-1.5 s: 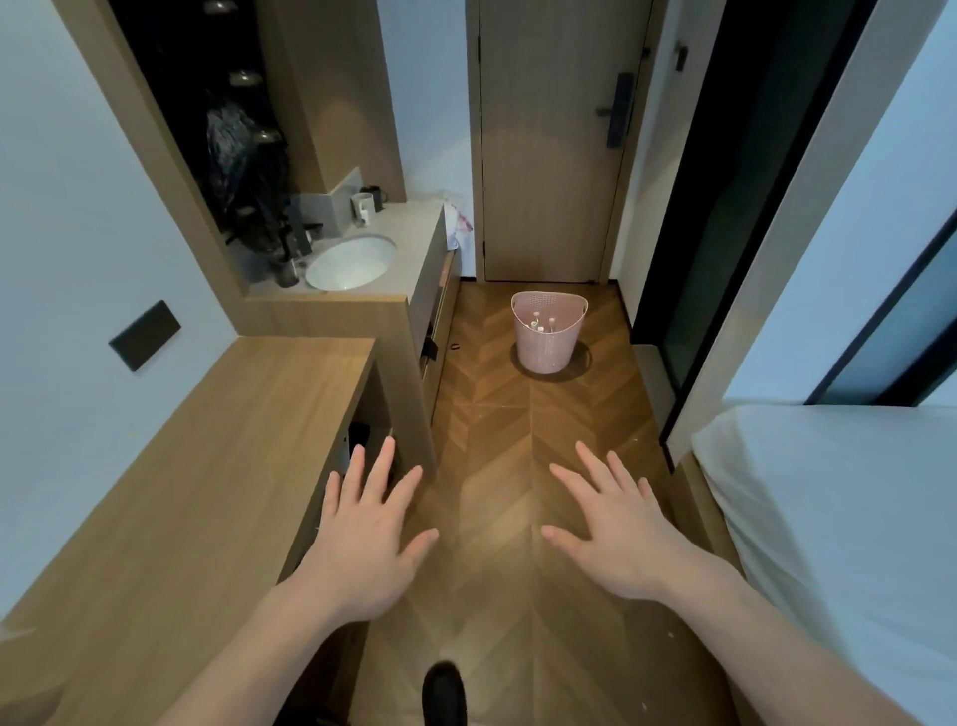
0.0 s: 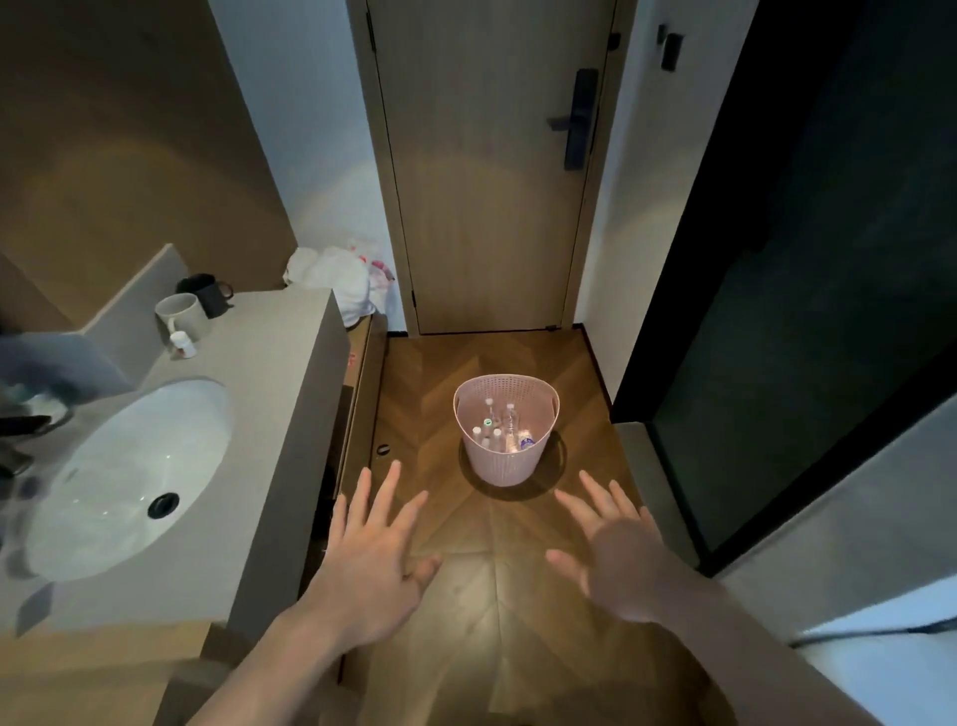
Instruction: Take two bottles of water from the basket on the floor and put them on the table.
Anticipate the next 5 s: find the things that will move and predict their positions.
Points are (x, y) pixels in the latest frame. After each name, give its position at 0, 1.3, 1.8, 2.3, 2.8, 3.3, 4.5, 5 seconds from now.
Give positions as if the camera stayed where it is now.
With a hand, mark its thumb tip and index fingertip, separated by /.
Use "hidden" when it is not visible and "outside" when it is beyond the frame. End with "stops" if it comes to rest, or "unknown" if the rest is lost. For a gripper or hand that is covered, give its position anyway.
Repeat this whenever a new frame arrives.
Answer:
water bottle with green-and-white cap: (487, 428) (487, 428) (487, 428) (487, 428) hidden hidden (419, 313) (385, 335)
white-capped water bottle with red label: (496, 439) (496, 439) (496, 439) (496, 439) (496, 439) (500, 433) (457, 300) (412, 312)
left hand: (440, 543)/(427, 479) (461, 353)/(459, 343) unknown
right hand: (543, 542)/(555, 479) (507, 348)/(515, 338) unknown

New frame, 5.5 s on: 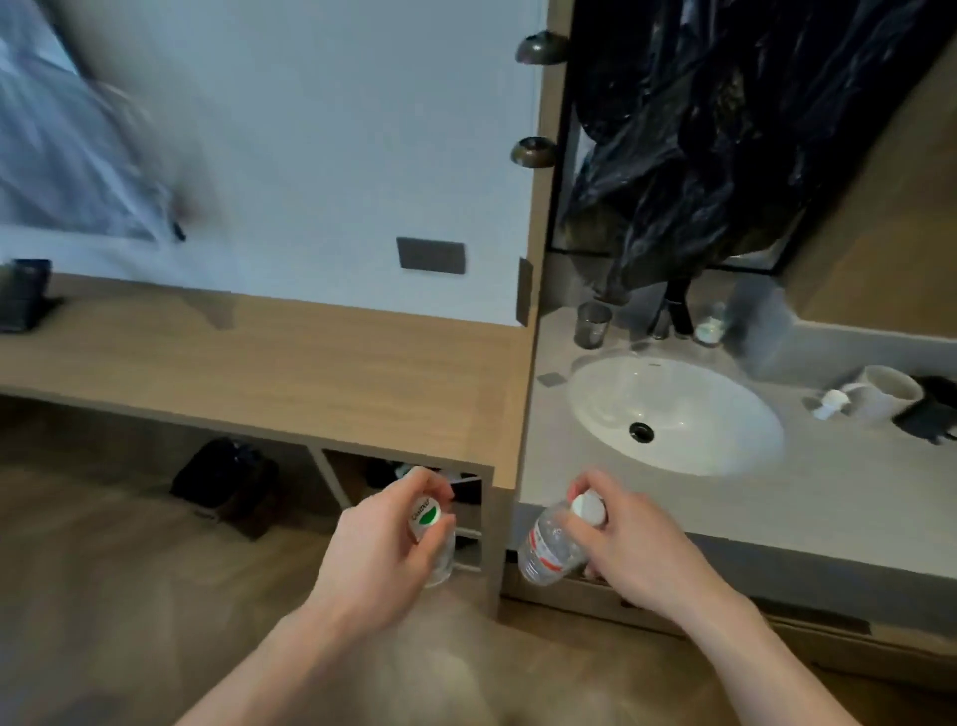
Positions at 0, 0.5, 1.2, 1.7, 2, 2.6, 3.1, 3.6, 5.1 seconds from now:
water bottle with green-and-white cap: (434, 545) (155, 472) outside outside outside outside outside outside outside
white-capped water bottle with red label: (558, 542) (256, 428) (66, 310) outside outside outside outside outside outside
left hand: (451, 518)/(449, 506) (163, 435)/(150, 417) outside outside outside outside outside outside outside
right hand: (556, 509)/(574, 510) (265, 398)/(283, 397) (71, 314)/(90, 309) outside outside outside outside outside outside

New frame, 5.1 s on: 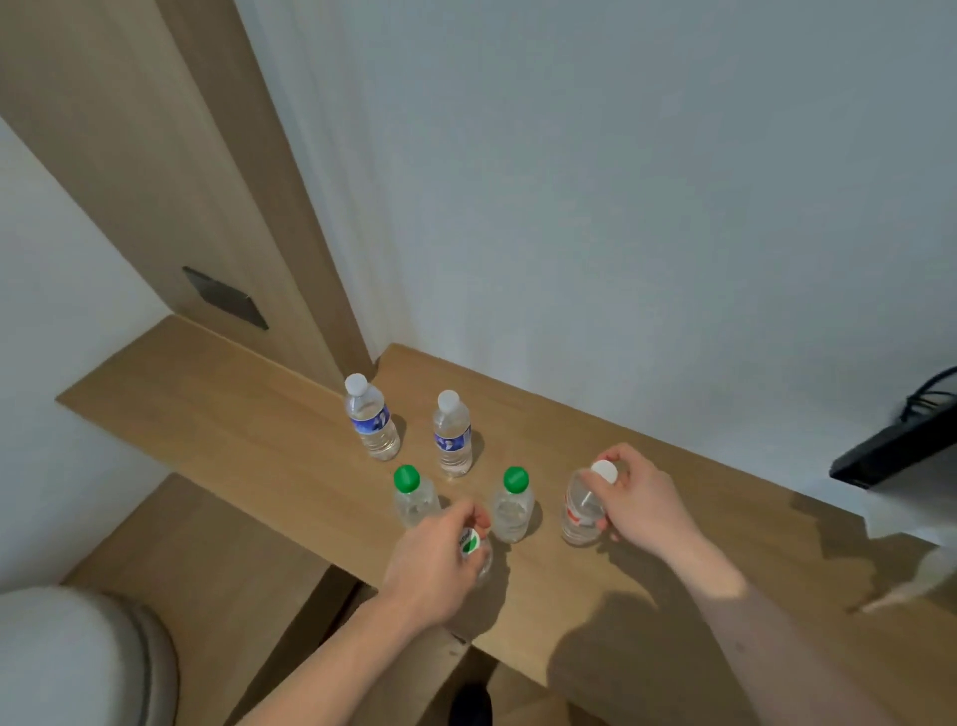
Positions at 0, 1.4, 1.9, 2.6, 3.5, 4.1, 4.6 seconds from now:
water bottle with green-and-white cap: (476, 555) outside hidden hidden hidden hidden hidden
white-capped water bottle with red label: (586, 506) (759, 708) hidden hidden hidden hidden hidden
left hand: (489, 544)/(487, 529) outside unknown
right hand: (582, 469)/(593, 466) outside unknown

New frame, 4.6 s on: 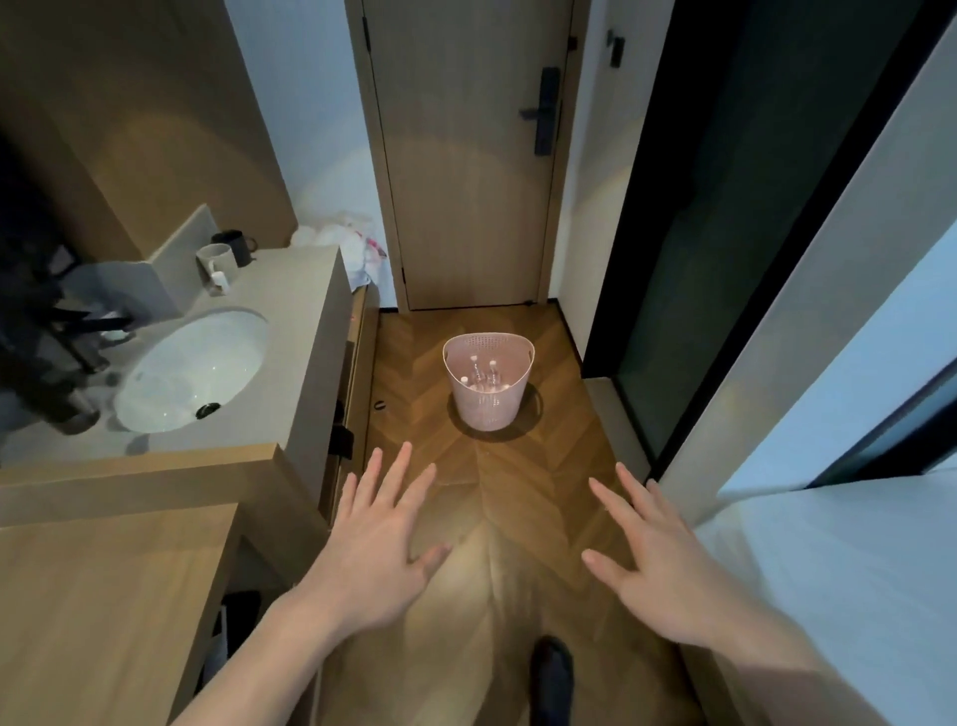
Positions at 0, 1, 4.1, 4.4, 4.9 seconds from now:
white-capped water bottle with red label: hidden hidden (439, 274) (432, 251) (411, 252)
water bottle with blue label: hidden hidden (469, 271) (459, 242) (427, 237)
left hand: (452, 525)/(435, 448) (442, 306)/(427, 287) (447, 275)/(445, 275) (438, 247)/(433, 257) (410, 250)/(405, 247)
right hand: (578, 543)/(589, 468) (499, 302)/(502, 285) (474, 275)/(470, 276) (461, 242)/(459, 246) (428, 240)/(426, 238)

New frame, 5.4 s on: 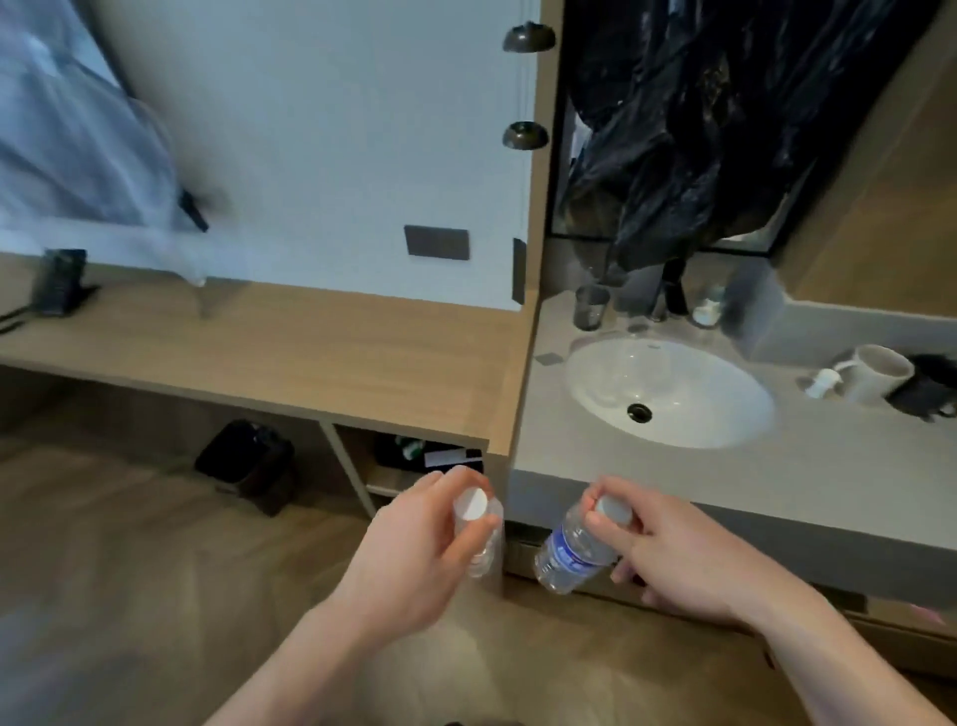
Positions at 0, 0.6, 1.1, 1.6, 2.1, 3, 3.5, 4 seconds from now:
white-capped water bottle with red label: (480, 534) (160, 484) (38, 365) outside outside outside outside outside
water bottle with blue label: (576, 548) (244, 435) (135, 340) outside outside outside outside outside
left hand: (499, 510)/(494, 501) (168, 439)/(161, 439) (37, 347)/(28, 347) outside outside outside outside outside
right hand: (581, 509)/(581, 521) (229, 422)/(231, 415) (120, 333)/(122, 332) outside outside outside outside outside

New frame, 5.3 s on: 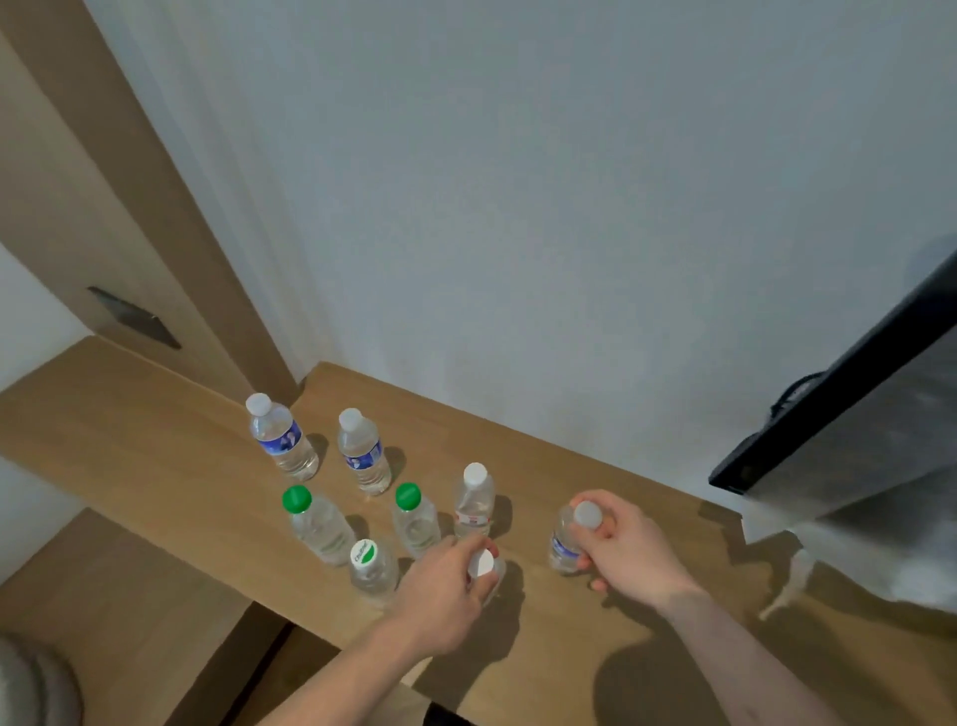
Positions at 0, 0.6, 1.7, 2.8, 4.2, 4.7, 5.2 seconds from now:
water bottle with blue label: (571, 539) (541, 500) hidden hidden hidden hidden hidden
left hand: (498, 566)/(498, 550) (484, 560)/(492, 508) outside unknown
right hand: (572, 522)/(566, 509) (548, 502)/(556, 469) unknown

